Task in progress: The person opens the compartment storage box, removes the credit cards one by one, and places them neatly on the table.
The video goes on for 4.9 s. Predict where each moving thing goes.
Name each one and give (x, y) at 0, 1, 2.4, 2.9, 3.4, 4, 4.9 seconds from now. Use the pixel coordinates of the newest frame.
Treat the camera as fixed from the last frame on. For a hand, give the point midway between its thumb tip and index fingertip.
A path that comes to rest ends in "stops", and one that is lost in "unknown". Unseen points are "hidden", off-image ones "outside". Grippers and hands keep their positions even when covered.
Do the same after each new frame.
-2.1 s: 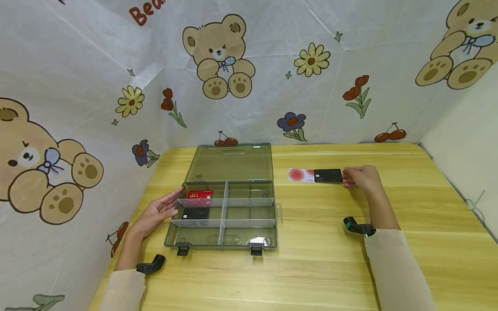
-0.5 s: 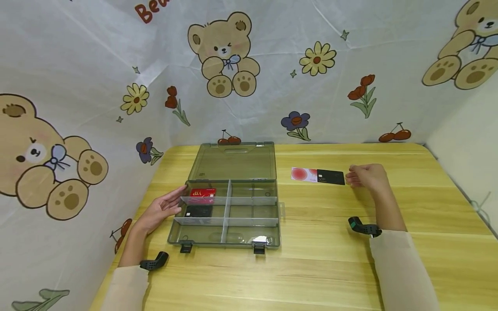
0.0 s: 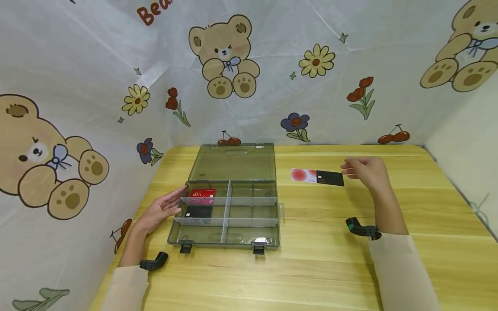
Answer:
right hand: (350, 159) (322, 162) (243, 184) (227, 189) (218, 191) (211, 197) (206, 199)

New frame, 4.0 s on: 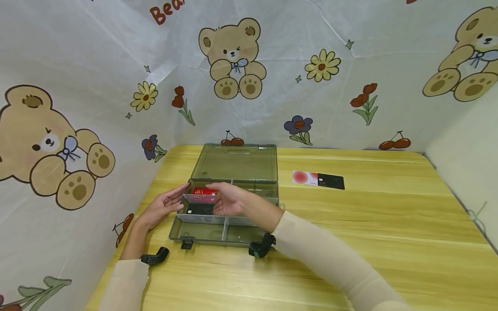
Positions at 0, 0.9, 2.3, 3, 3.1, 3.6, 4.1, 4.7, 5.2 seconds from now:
right hand: (214, 195) (209, 197) (207, 199) (206, 200) (205, 199) (199, 203) (200, 202) (202, 199) (213, 197)

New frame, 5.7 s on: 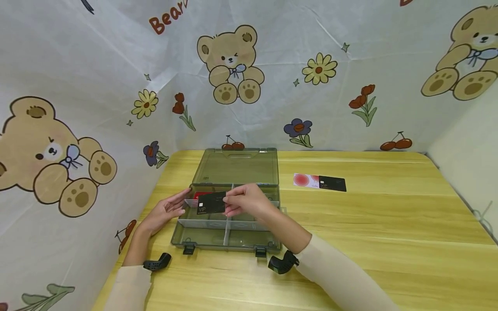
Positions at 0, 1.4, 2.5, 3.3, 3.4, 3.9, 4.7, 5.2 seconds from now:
black credit card: (212, 203) (264, 207) (297, 202) (305, 199) (306, 200) (307, 199) (308, 197) (307, 195)
right hand: (226, 201) (281, 207) (315, 203) (322, 201) (323, 200) (324, 199) (322, 197) (321, 194)

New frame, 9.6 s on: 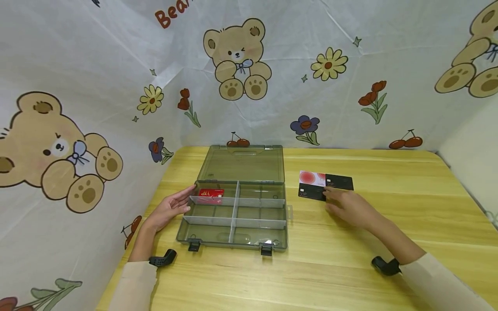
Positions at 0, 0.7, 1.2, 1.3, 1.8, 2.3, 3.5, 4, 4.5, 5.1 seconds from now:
right hand: (329, 200) (307, 188) (279, 184) (273, 184) (247, 181) (233, 178) (223, 182) (223, 183) stops

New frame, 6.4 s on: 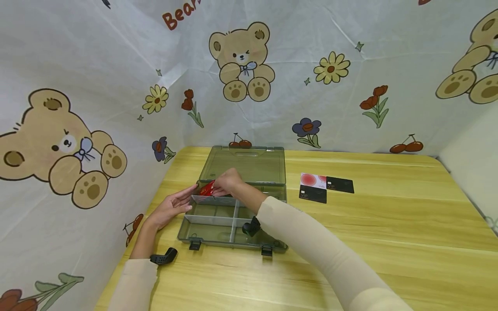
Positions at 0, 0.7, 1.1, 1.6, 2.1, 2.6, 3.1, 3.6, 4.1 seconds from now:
red VIP card: (209, 188) (213, 182) (221, 182) (230, 187) (246, 192) (263, 197) (276, 199) (291, 199) (299, 201)
right hand: (215, 185) (225, 177) (235, 176) (245, 181) (262, 187) (280, 193) (295, 195) (310, 197) (317, 201)

